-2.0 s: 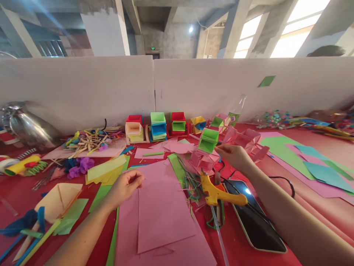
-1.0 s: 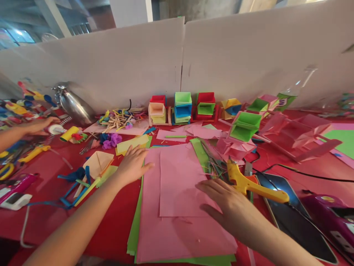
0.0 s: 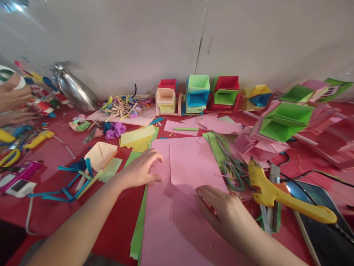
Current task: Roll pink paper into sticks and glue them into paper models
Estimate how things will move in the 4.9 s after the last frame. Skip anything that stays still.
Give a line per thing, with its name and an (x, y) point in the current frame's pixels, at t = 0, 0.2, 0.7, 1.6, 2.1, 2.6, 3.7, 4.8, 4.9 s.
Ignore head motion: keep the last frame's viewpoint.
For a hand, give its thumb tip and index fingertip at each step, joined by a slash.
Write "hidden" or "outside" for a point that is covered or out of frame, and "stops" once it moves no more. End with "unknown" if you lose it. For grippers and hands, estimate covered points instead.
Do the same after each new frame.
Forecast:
left hand: (165, 184)/(164, 166) (163, 196)/(158, 179) (157, 194)/(158, 183) (182, 202)/(188, 173) (156, 171)/(163, 174) (168, 177)/(164, 185) (173, 186)/(182, 192) (177, 195)/(174, 197) (179, 195)/(179, 197)
right hand: (201, 197)/(198, 205) (201, 199)/(200, 208) (201, 200)/(201, 209) (198, 197)/(203, 208) (223, 205)/(206, 189) (210, 192)/(200, 186) (207, 200)/(208, 205) (206, 193)/(208, 199) (207, 195)/(204, 201)

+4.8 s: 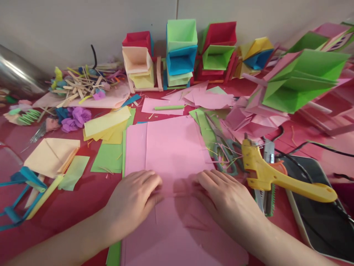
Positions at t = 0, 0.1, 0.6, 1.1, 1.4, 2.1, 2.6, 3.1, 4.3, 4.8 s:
left hand: (161, 191)/(157, 194) (162, 192)/(162, 194) (169, 203)/(177, 197) (166, 200)/(170, 197) (161, 194)/(165, 196) (159, 191)/(162, 197) (162, 191)/(158, 195) (161, 185)/(161, 188) (153, 187)/(157, 192) (155, 185)/(152, 192)
right hand: (195, 185)/(197, 190) (196, 188)/(192, 193) (193, 192)/(193, 197) (196, 200)/(195, 202) (197, 188)/(197, 197) (196, 195)/(190, 196) (195, 192)/(189, 192) (193, 182)/(194, 187) (195, 192)/(190, 191) (187, 186)/(191, 193)

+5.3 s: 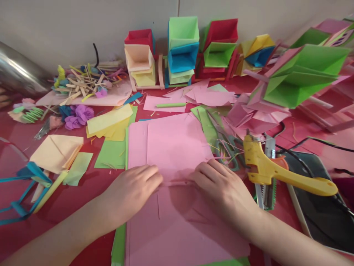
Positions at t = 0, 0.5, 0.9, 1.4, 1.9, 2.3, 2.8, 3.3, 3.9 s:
left hand: (156, 183)/(155, 190) (157, 184)/(153, 182) (159, 180)/(160, 185) (157, 176)/(161, 181) (161, 176)/(160, 181) (160, 175)/(162, 181) (165, 177)/(161, 178) (160, 172)/(160, 175) (162, 173)/(164, 173)
right hand: (193, 180)/(194, 185) (196, 181)/(191, 186) (195, 180)/(195, 187) (195, 175)/(194, 180) (197, 175)/(194, 181) (194, 178)/(194, 183) (195, 172)/(194, 177) stops

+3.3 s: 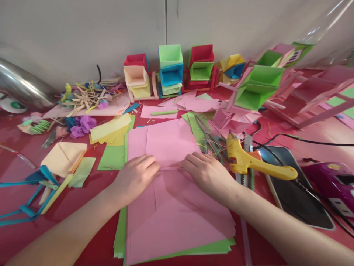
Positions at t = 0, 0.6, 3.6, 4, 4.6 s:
pink paper sheet for rolling: (170, 146) (171, 146) (138, 122) (145, 119) (153, 134)
green-handled scissors: (210, 140) (210, 140) hidden (180, 167) (182, 170)
left hand: (157, 169)/(157, 172) (158, 170)/(160, 171) (127, 123)/(130, 118) (130, 125)/(134, 121) (143, 132)/(147, 127)

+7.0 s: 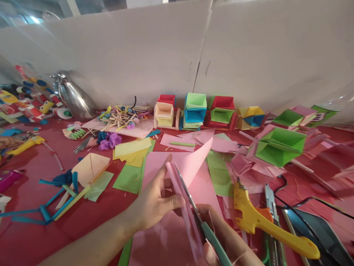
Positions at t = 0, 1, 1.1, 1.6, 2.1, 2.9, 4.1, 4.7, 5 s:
pink paper sheet for rolling: (184, 185) (183, 197) (178, 188) (176, 183) (172, 180) (183, 205) (181, 212) (181, 222) (180, 222)
green-handled scissors: hidden (214, 180) (217, 175) (196, 157) (208, 166) (211, 171) stops
pink paper offcut: hidden (216, 157) (220, 159) (218, 144) (199, 146) stops
left hand: (188, 194)/(172, 158) (184, 186)/(171, 160) (179, 179)/(169, 160) (173, 174)/(168, 160) (172, 175)/(168, 169) (173, 201)/(168, 189) (174, 217)/(173, 217) (171, 232)/(165, 235) (168, 228)/(162, 234)

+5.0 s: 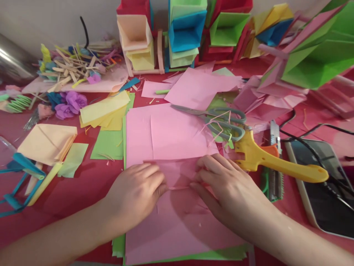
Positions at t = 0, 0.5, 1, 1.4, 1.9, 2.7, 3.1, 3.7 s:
pink paper sheet for rolling: (178, 177) (180, 174) (180, 175) (179, 177) (178, 175) (179, 174) (179, 173) (180, 166)
left hand: (166, 185)/(160, 190) (171, 185)/(166, 186) (170, 185)/(172, 188) (168, 188)/(170, 189) (166, 187)/(169, 187) (169, 183)/(171, 184) (169, 188)/(173, 185) (171, 176)/(169, 180)
right hand: (194, 181)/(199, 187) (192, 182)/(196, 184) (191, 181)/(189, 186) (189, 194)/(186, 192) (189, 188)/(186, 191) (189, 179)/(188, 185) (190, 183)/(189, 189) (193, 172)/(189, 179)

